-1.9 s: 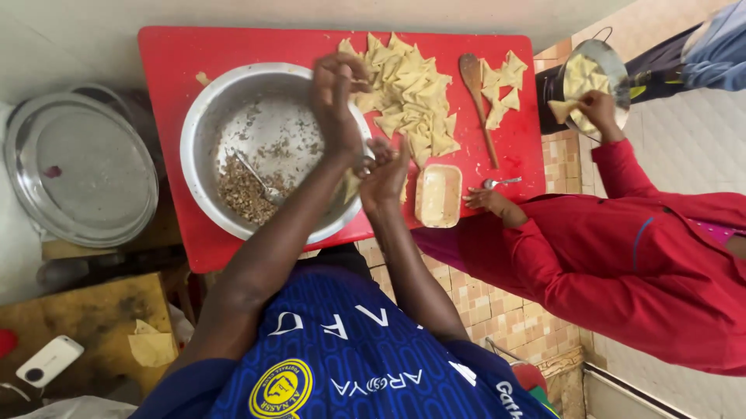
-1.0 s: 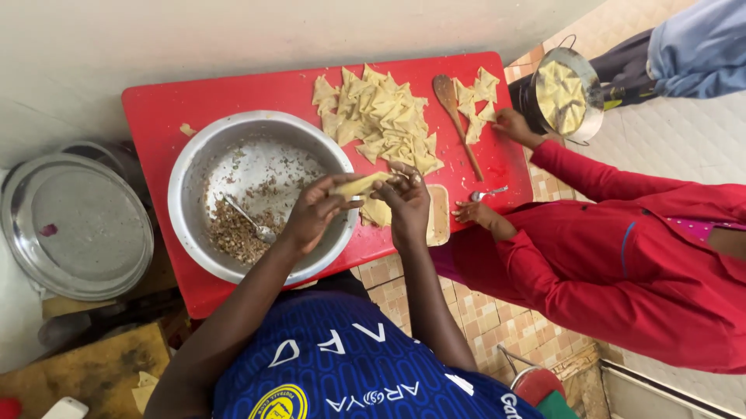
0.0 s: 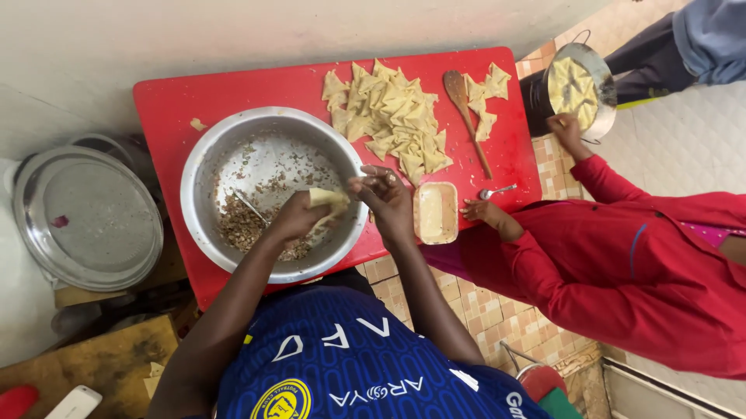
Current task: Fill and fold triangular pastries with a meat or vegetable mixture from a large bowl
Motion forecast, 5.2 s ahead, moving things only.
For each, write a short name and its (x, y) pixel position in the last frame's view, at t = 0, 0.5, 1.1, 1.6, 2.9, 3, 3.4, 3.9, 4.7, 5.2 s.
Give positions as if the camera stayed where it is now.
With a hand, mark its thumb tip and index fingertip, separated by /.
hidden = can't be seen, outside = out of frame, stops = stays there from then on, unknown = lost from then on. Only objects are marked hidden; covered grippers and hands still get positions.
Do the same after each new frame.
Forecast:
pale yellow pastry wrapper (first samosa): (329, 203) (320, 192) (301, 194) (284, 195) (270, 220) (266, 217) (245, 222) (227, 215) (182, 222) (213, 217)
metal filling spoon: (252, 208) (252, 208) (252, 208) (252, 208) (252, 208) (252, 208) (252, 208) hidden hidden (280, 192)
left hand: (335, 214)/(343, 204) (318, 211)/(312, 188) (295, 196)/(274, 165) (285, 203)/(261, 177) (297, 220)/(284, 187) (297, 217)/(286, 180) (285, 251)/(281, 199) (270, 254)/(253, 194) (224, 255)/(201, 199) (242, 249)/(218, 196)
right hand: (351, 186)/(361, 169) (330, 192)/(338, 175) (299, 194)/(304, 173) (287, 181)/(287, 165) (255, 184)/(252, 173) (252, 182)/(244, 172) (226, 178)/(218, 164) (265, 179)/(273, 184) (277, 178)/(272, 173) (304, 195)/(298, 191)

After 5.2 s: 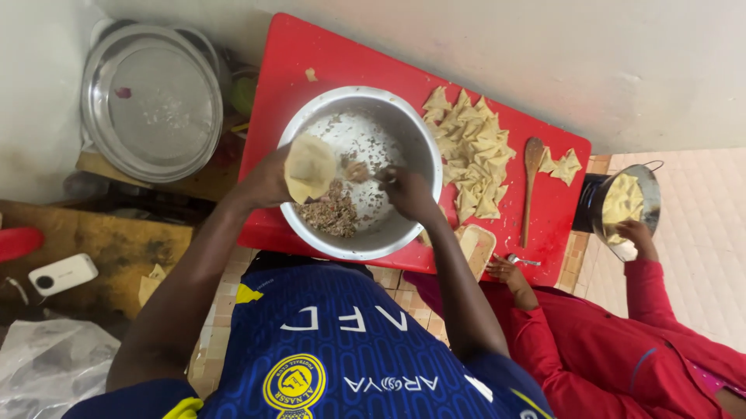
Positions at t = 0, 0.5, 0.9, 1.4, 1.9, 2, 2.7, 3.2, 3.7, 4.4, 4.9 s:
pale yellow pastry wrapper (first samosa): (309, 168) (349, 174) (350, 191) (358, 171) (362, 184) (372, 191) (418, 219) (412, 208) (415, 211) (424, 193) (452, 212)
metal filling spoon: (368, 173) (387, 162) hidden hidden hidden hidden hidden hidden hidden (335, 196) (335, 196)
left hand: (320, 208)/(320, 151) (353, 214)/(354, 151) (351, 231)/(360, 179) (367, 206)/(367, 187) (374, 208)/(381, 195) (379, 207)/(388, 200) (430, 196)/(443, 190) (413, 212)/(411, 197) (421, 217)/(423, 201) (414, 201)/(416, 189) (446, 218)/(452, 208)
right hand: (382, 185)/(377, 179) (392, 185)/(391, 173) (367, 176)/(363, 166) (395, 193)/(396, 186) (378, 216)/(375, 182) (388, 203)/(392, 188) (420, 223)/(436, 208) (440, 273)/(450, 262) (444, 254)/(464, 257) (416, 222)/(439, 209) (448, 230)/(467, 222)

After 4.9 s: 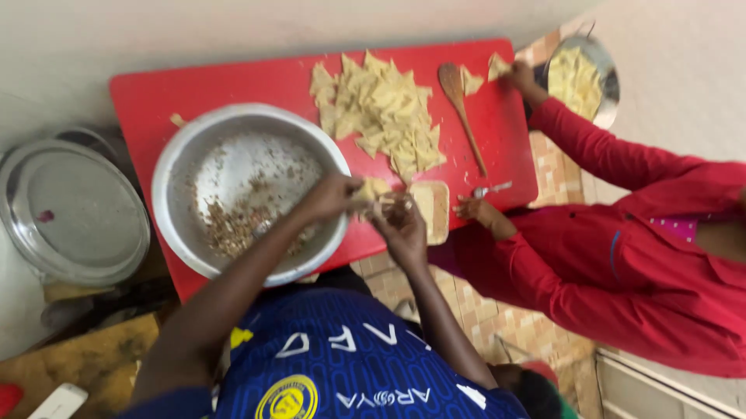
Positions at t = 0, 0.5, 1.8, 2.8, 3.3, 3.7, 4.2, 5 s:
pale yellow pastry wrapper (first samosa): (369, 192) (361, 114) hidden hidden hidden hidden hidden hidden
pale yellow pastry wrapper (second samosa): (372, 197) (372, 197) (295, 208) (263, 212) (254, 232) (226, 244) (180, 232) (185, 220)
metal filling spoon: (265, 225) hidden hidden hidden hidden hidden (280, 218) (280, 192)
left hand: (365, 201)/(369, 188) (366, 124)/(354, 114) (288, 222)/(302, 206) (248, 225)/(240, 206) (251, 243)/(244, 205) (248, 262)/(235, 220) (201, 256)/(160, 207) (206, 243)/(169, 201)
right hand: (371, 212)/(386, 196) (371, 217)/(367, 200) (325, 207)/(331, 187) (269, 212)/(276, 194) (252, 214)/(246, 198) (220, 217)/(219, 211) (292, 217)/(290, 211) (298, 201)/(295, 194)

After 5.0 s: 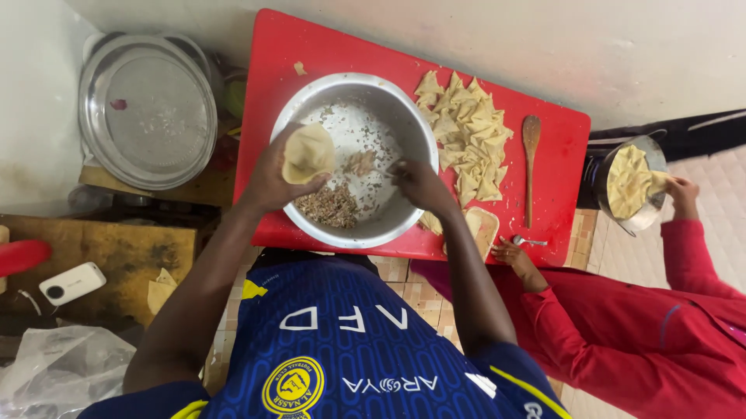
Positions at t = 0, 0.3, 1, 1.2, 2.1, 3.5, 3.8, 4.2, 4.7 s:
pale yellow pastry wrapper (second samosa): (308, 155) (345, 160) (357, 179) (358, 169) (367, 191) (423, 214) (440, 215) (424, 189) (457, 112)
metal filling spoon: (373, 166) (375, 163) hidden hidden (399, 171) stops
left hand: (323, 182)/(310, 132) (359, 187)/(353, 142) (364, 207)/(364, 172) (374, 201)/(366, 172) (386, 217)/(394, 198) (422, 220)/(432, 200) (435, 224)/(443, 197) (425, 190)/(424, 171) (463, 124)/(454, 121)
right hand: (394, 180)/(390, 173) (399, 179)/(395, 174) (370, 161)/(384, 149) (384, 186)/(385, 172) (379, 206)/(385, 191) (471, 232)/(491, 227) (440, 237)/(464, 213) (419, 212)/(450, 199) (461, 230)/(463, 221)

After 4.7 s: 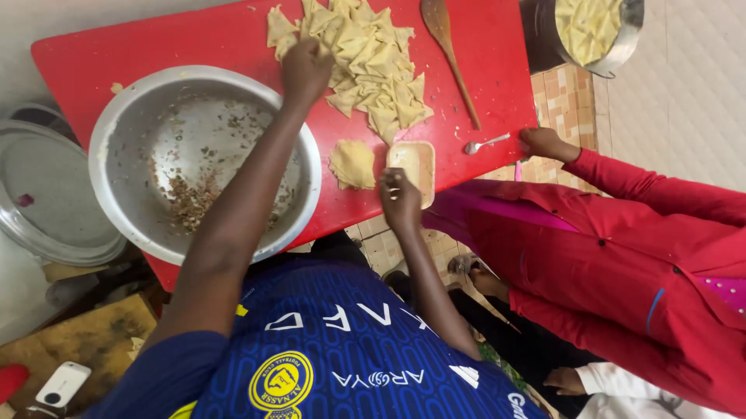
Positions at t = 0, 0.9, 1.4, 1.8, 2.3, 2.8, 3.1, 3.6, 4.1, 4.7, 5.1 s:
pale yellow pastry wrapper (third samosa): (352, 163) (346, 164) (350, 167) (322, 154) (286, 180) (220, 219) (162, 223) (119, 223) (166, 198) (191, 210) (173, 199)
metal filling spoon: (224, 189) (224, 189) (224, 189) (224, 189) hidden hidden hidden (271, 169) (215, 173) hidden hidden
left hand: (337, 60)/(326, 62) (296, 172)/(292, 154) (364, 239)/(370, 219) (328, 167)/(333, 141) (281, 183)/(273, 161) (243, 228)/(224, 183) (219, 263)/(201, 213) (167, 246)/(143, 214) (198, 224)/(176, 191) (224, 237)/(200, 204) (220, 224)/(209, 203)
right hand: (383, 184)/(382, 174) (362, 189)/(351, 166) (365, 163)/(366, 151) (346, 171)/(353, 150) (296, 182)/(299, 154) (231, 193)/(233, 177) (240, 165)/(237, 152) (279, 165)/(277, 158) (251, 184)/(245, 181) (208, 199)/(209, 186) (215, 207)/(209, 203)

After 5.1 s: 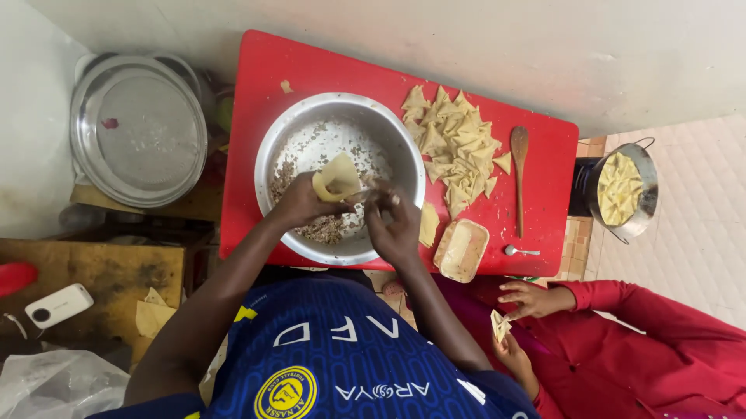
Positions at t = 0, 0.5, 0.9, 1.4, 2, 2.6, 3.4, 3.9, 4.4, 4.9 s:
pale yellow pastry wrapper (third samosa): (337, 179) (347, 186) (354, 195) (384, 206) (388, 190) (392, 211) (407, 198) (470, 201) (493, 177) hidden
left hand: (353, 214)/(347, 194) (357, 205)/(360, 199) (368, 212)/(373, 205) (391, 176)/(411, 172) (390, 194)/(387, 180) (393, 217)/(399, 200) (410, 191)/(407, 171) (466, 215)/(460, 205) (486, 188)/(493, 181) (418, 192)/(418, 184)
right hand: (367, 199)/(369, 195) (368, 211)/(361, 178) (372, 206)/(386, 175) (387, 212)/(403, 194) (431, 264)/(445, 251) (463, 240)/(483, 238) (392, 218)/(430, 195) (470, 253)/(488, 240) (432, 237)/(428, 220) (428, 226)/(424, 220)

